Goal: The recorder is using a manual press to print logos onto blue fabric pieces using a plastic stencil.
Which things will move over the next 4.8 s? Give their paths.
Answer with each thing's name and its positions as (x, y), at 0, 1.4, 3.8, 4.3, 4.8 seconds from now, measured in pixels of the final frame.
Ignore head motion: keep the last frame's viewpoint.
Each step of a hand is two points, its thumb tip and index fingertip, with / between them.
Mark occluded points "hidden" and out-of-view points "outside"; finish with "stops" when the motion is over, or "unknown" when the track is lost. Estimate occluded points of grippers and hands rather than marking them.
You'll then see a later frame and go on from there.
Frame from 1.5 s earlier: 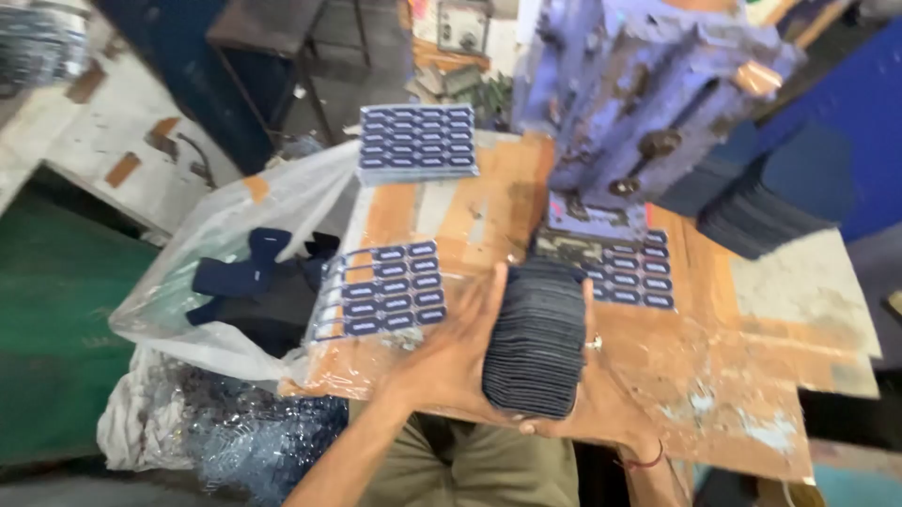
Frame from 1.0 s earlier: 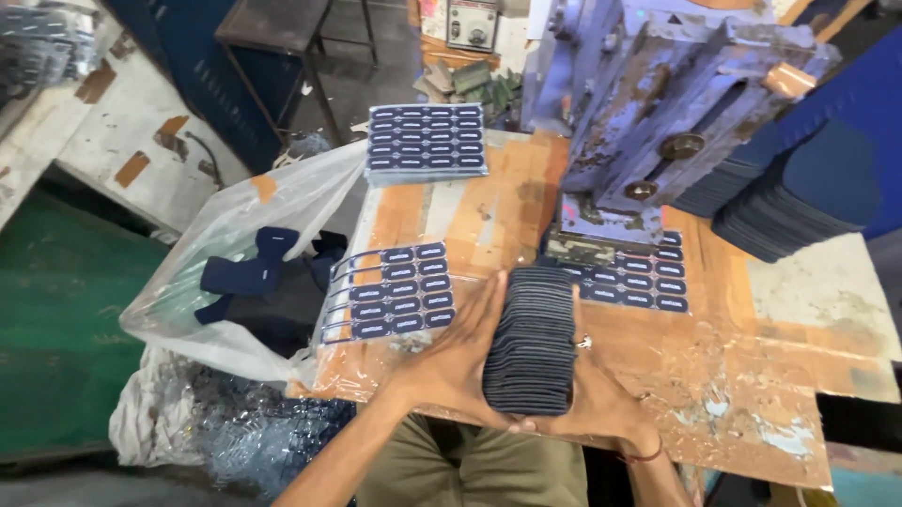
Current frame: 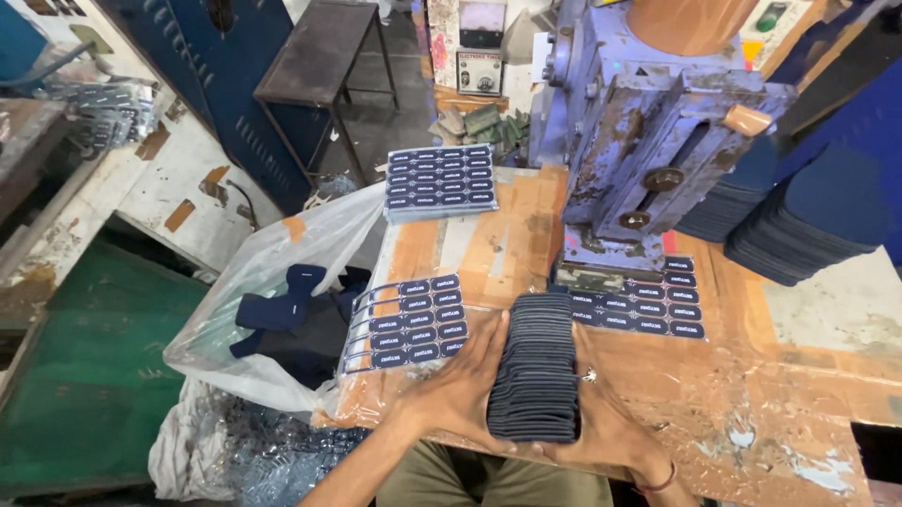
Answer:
stack of blue fabric pieces: (536, 368) (892, 284) (849, 290) stops
left hand: (508, 457)/(498, 317) (566, 415)/(567, 385) unknown
right hand: (533, 451)/(543, 347) outside/(891, 286) outside outside outside

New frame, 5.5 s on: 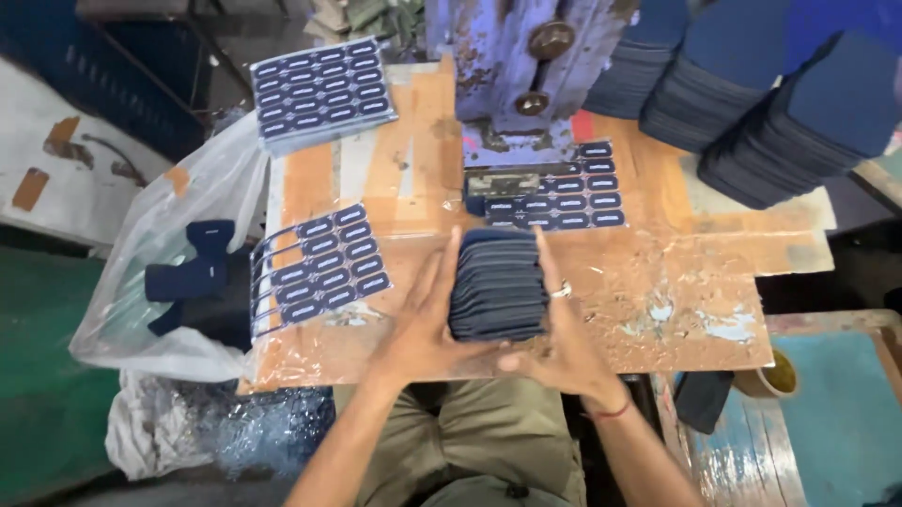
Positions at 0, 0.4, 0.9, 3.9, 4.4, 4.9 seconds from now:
stack of blue fabric pieces: (499, 286) (510, 303) (729, 274) hidden hidden outside
small stack of blue fabric pieces: outside outside outside outside (895, 470) (614, 404)
left hand: (500, 349)/(451, 230) (495, 355)/(450, 257) (616, 371)/(589, 272) unknown
right hand: (496, 362)/(532, 234) (503, 359)/(543, 254) (724, 308)/(725, 283) outside outside (696, 392)/(675, 318)

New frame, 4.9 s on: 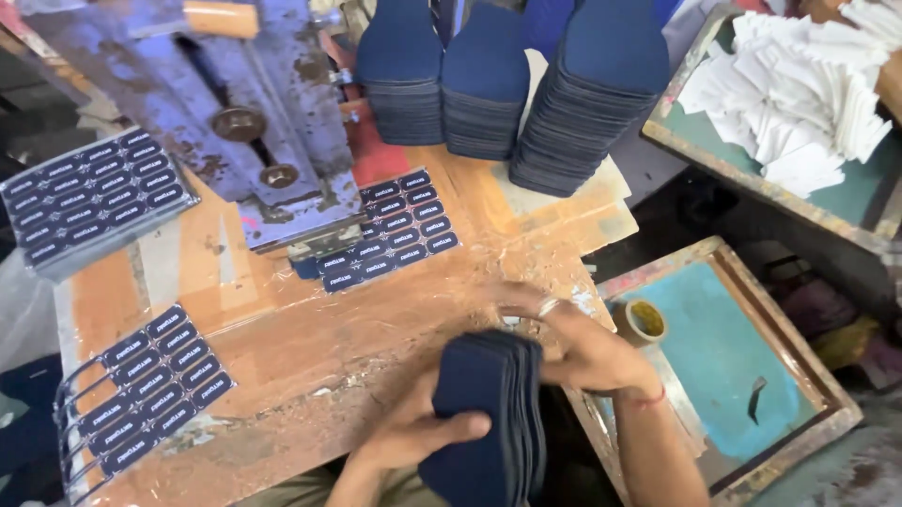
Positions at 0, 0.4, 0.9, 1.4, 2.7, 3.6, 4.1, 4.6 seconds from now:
stack of blue fabric pieces: (609, 54) (609, 54) (609, 54) (609, 54) (501, 173) (515, 160) stops
small stack of blue fabric pieces: (486, 418) (518, 290) (506, 215) (508, 196) (493, 222) stops
plastic logo sheet: (144, 397) (144, 397) (144, 397) (144, 397) (144, 397) (144, 397) (144, 397) (109, 455)
left hand: (482, 417)/(488, 361) (537, 326)/(464, 243) (520, 245)/(480, 192) (510, 215)/(461, 188) (501, 229)/(471, 226) (512, 237)/(461, 207) (320, 410)/(281, 366) (115, 491)/outside
right hand: (528, 387)/(485, 326) (533, 329)/(537, 310) (527, 219)/(534, 228) (628, 161)/(622, 161) (531, 196)/(547, 217) (593, 138)/(590, 73) (625, 106)/(616, 78) (523, 288)/(516, 252)

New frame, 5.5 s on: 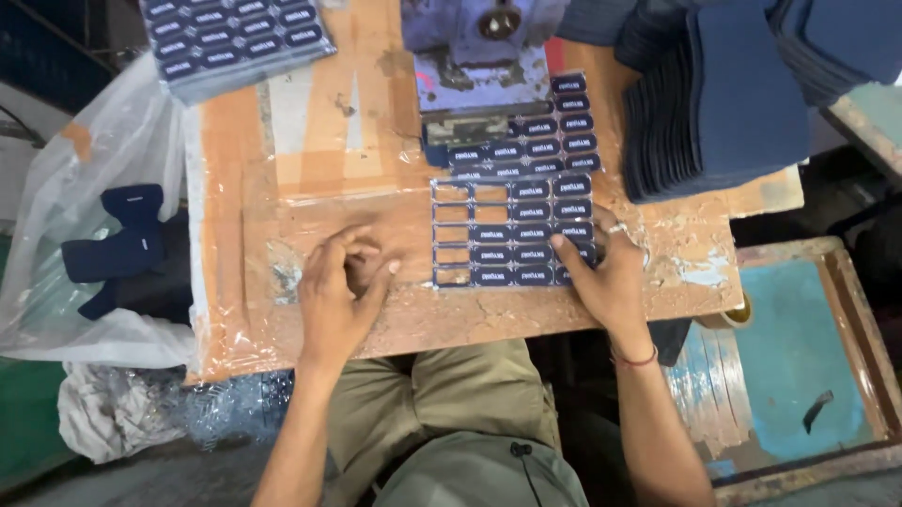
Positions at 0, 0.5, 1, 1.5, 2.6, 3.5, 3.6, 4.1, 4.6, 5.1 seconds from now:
plastic logo sheet: (513, 231) (647, 269) (646, 264) (648, 265) (648, 265) (707, 288) (698, 291) (486, 151) stops
plastic logo sheet: (533, 138) (533, 138) (527, 144) (405, 209) (264, 255) stops
blue fabric piece: (438, 155) (438, 155) (437, 149) (317, 182) (185, 244) stops
blue fabric piece: hidden hidden hidden (756, 89) (467, 139) (461, 145) (463, 150) (435, 143) stops
left hand: (393, 261)/(367, 232) (388, 270)/(362, 238) (463, 163)/(411, 126) (340, 229)/(334, 222) (463, 210)/(449, 157) (463, 217)/(443, 166) (463, 218)/(444, 167) (456, 230)/(439, 164) (462, 218)/(441, 157) (463, 218)/(444, 163)
right hand: (556, 240)/(576, 207) (688, 279)/(695, 267) (699, 263)/(734, 242) (746, 184)/(767, 131) (478, 204)/(479, 168) (743, 311)/(757, 314) (744, 312)/(752, 311) (533, 164)/(534, 145) (536, 139)/(540, 125) (536, 140)/(543, 119)

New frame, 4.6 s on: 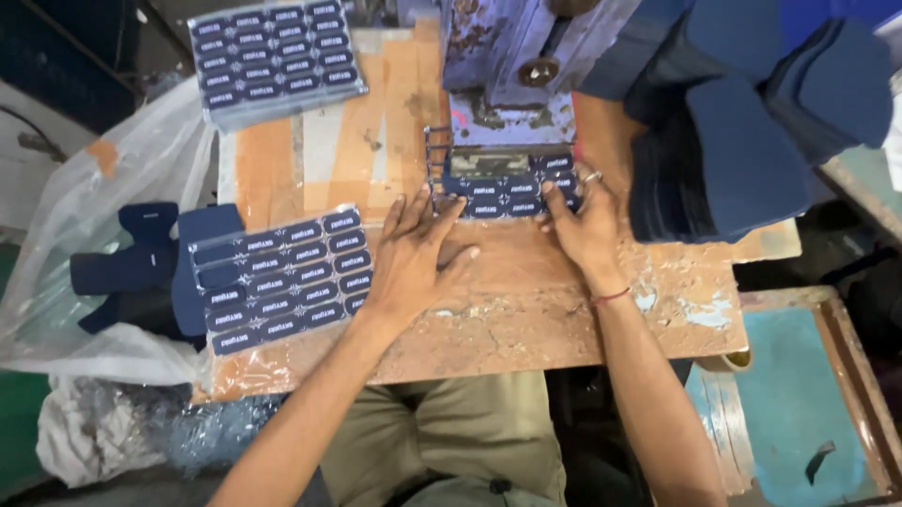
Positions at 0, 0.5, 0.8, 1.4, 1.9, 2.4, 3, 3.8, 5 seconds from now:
plastic logo sheet: (502, 189) (504, 192) (504, 192) (512, 181) (512, 181) (512, 181) (512, 181) (335, 264) (270, 270)
plastic logo sheet: (285, 279) (285, 279) (285, 279) (261, 298) (480, 292) (518, 488) (632, 272) (671, 312) (671, 312)
blue fabric piece: (206, 265) (206, 265) (206, 265) (163, 300) (426, 267) (444, 286) hidden hidden hidden
blue fabric piece: (454, 184) (454, 184) (454, 184) (454, 184) (454, 184) (454, 184) (454, 184) (275, 228) (224, 246)
blue fabric piece: hidden hidden hidden hidden hidden hidden hidden (735, 152) (484, 182)
left hand: (475, 256)/(458, 198) (476, 256)/(459, 204) (475, 256)/(460, 203) (217, 348)/(182, 328) (399, 277)/(361, 219) (473, 239)/(443, 266) (324, 219)/(274, 171) (303, 276)/(302, 269) (478, 249)/(458, 198)
right hand: (545, 185)/(548, 172) (545, 186)/(552, 167) (545, 185)/(551, 164) (573, 322)/(582, 281) (535, 292)/(517, 265) (543, 460)/(526, 448) (673, 279)/(679, 272) (761, 227)/(763, 197) (550, 314)/(593, 257)

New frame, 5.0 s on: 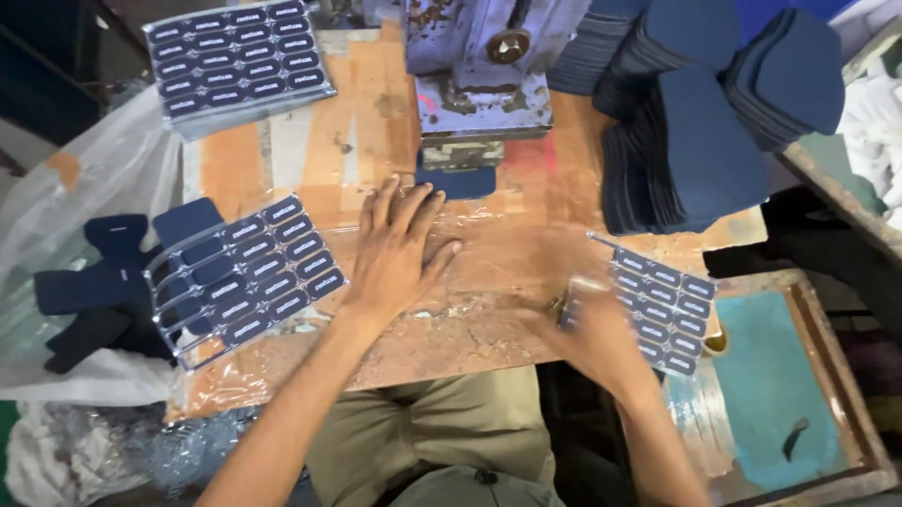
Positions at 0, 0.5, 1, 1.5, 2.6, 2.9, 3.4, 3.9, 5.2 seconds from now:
plastic logo sheet: (248, 279) (248, 279) (248, 279) (248, 279) (239, 288) (382, 339) (448, 300) (588, 258) (641, 298)
plastic logo sheet: (651, 306) (547, 276) (497, 166) (501, 166) (524, 160) (524, 160) (524, 160) (524, 160) (318, 263)
blue fabric piece: (194, 253) (194, 253) (194, 253) (194, 253) (182, 270) (314, 304) (435, 254) (346, 260) hidden
blue fabric piece: (457, 177) (456, 182) (435, 182) (435, 182) (435, 182) (435, 182) (435, 182) (435, 182) (239, 260)
left hand: (458, 246)/(436, 196) (463, 261)/(439, 196) (464, 244)/(428, 188) (462, 244)/(436, 190) (222, 289)/(167, 269) (360, 343)/(331, 304) (435, 226)/(426, 261) (406, 292)/(410, 260) (254, 298)/(243, 303)
right hand: (533, 308)/(573, 249) (597, 302)/(599, 292) (543, 155)/(554, 142) (549, 155)/(555, 151) (579, 270)/(590, 238) (492, 342)/(504, 264) (498, 332)/(481, 322) (630, 278)/(637, 269) (727, 216)/(727, 188)

